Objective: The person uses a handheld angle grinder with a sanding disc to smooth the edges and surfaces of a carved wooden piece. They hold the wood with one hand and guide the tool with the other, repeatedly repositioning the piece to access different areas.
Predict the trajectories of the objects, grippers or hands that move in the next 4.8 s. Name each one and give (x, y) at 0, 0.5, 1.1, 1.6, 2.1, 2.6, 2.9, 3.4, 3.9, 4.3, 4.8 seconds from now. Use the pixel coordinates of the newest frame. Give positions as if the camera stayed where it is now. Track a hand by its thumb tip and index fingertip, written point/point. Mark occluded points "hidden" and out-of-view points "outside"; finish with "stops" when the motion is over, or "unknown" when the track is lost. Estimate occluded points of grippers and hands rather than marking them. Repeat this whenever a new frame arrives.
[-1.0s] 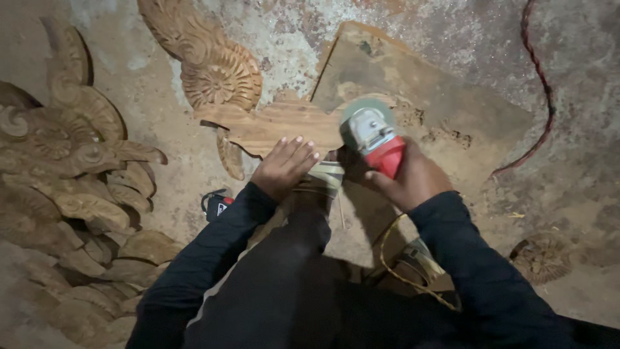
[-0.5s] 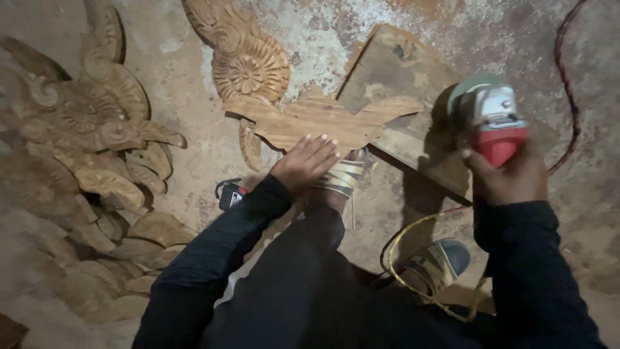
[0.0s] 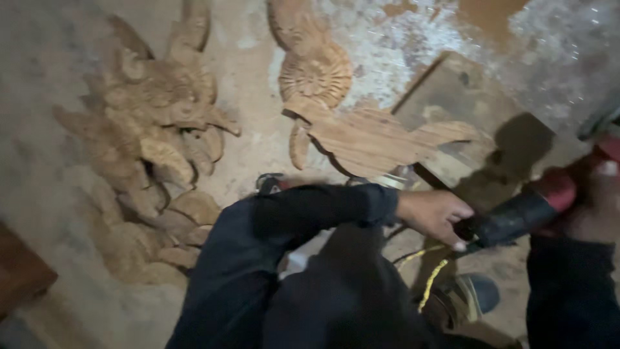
red and black angle grinder: (560, 186) (538, 193) (552, 166) (551, 163) (546, 166) (549, 182) (551, 186) (561, 182) (581, 176) (597, 181) (503, 175)
wooden cutout with smooth flat face: (373, 142) (373, 142) (373, 142) (373, 142) (373, 142) (373, 142) (373, 142) (373, 142) (374, 136) (397, 122) (415, 110)
left hand: (460, 247)/(470, 235) (468, 227)/(480, 224) (481, 223)/(473, 195) (443, 193)/(442, 174) (504, 223)/(500, 205) (499, 213)/(487, 224) (499, 203)/(481, 216) (320, 98)/(307, 103) (313, 91)/(300, 85) (327, 80)/(321, 79) (337, 98)/(330, 103)
right hand: (598, 171)/(582, 158) (583, 182)/(553, 167) (534, 163)/(531, 156) (536, 170)/(526, 162) (542, 167)/(540, 156) (570, 173)/(568, 161) (570, 172)/(569, 167) (576, 168)/(571, 173) (551, 178)/(571, 163) (546, 198)/(581, 176) (477, 201)/(522, 167)

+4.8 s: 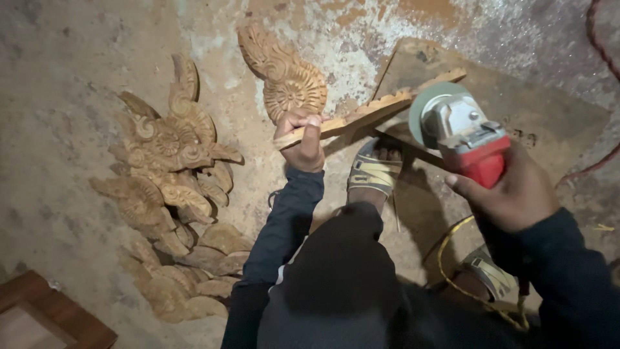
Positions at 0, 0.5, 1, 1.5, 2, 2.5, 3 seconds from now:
red and black angle grinder: (473, 153) (412, 163) (431, 155) (453, 148) (406, 163) (446, 158) (491, 146)
wooden cutout with smooth flat face: (370, 113) (357, 119) (362, 118) (367, 116) (349, 123) (368, 119) (371, 129)
left hand: (311, 120)/(307, 125) (315, 124)/(309, 131) (314, 127)/(309, 133) (316, 128)/(312, 132) (316, 129)/(311, 135) (316, 130)/(311, 136) (287, 109)/(298, 110)
right hand: (455, 182)/(489, 143) (399, 192)/(432, 149) (416, 182)/(444, 146) (433, 175)/(461, 139) (397, 193)/(428, 146) (432, 176)/(447, 154) (476, 156)/(480, 145)

